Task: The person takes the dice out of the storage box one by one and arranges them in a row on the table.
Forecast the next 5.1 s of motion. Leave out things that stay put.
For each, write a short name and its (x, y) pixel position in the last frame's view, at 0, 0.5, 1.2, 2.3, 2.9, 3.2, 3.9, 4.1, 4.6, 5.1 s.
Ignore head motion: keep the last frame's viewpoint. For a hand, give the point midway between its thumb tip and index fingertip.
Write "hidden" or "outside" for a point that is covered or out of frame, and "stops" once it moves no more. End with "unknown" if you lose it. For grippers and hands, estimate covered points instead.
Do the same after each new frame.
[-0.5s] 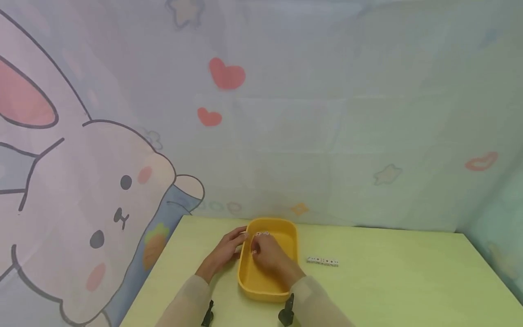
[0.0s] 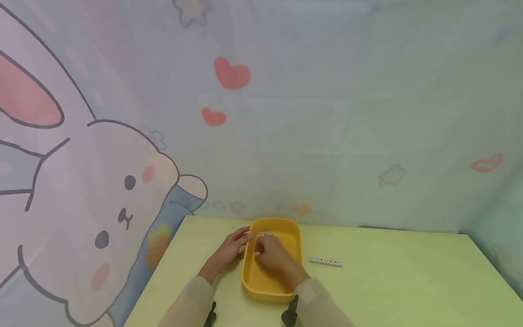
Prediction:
small white die: (257, 253) (257, 254) (258, 252) (256, 254) (256, 242) (267, 244) (332, 241) (340, 245) (345, 257) (344, 266)
right hand: (256, 249) (256, 248) (257, 247) (254, 248) (256, 239) (265, 242) (324, 239) (333, 242) (338, 253) (336, 261)

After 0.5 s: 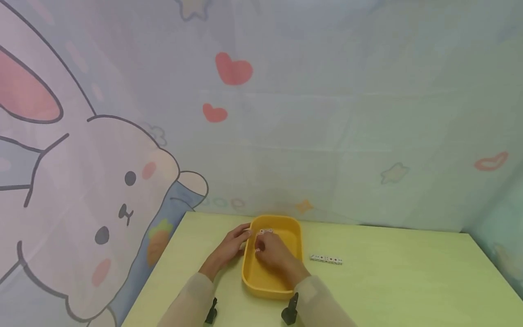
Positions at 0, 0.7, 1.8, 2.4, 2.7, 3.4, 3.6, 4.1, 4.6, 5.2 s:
small white die: (257, 251) (258, 249) (256, 251) (257, 239) (267, 242) (333, 239) (341, 243) (346, 255) (344, 264) (345, 264)
right hand: (256, 246) (257, 245) (254, 246) (256, 236) (265, 239) (325, 237) (333, 240) (338, 251) (336, 259) (334, 260)

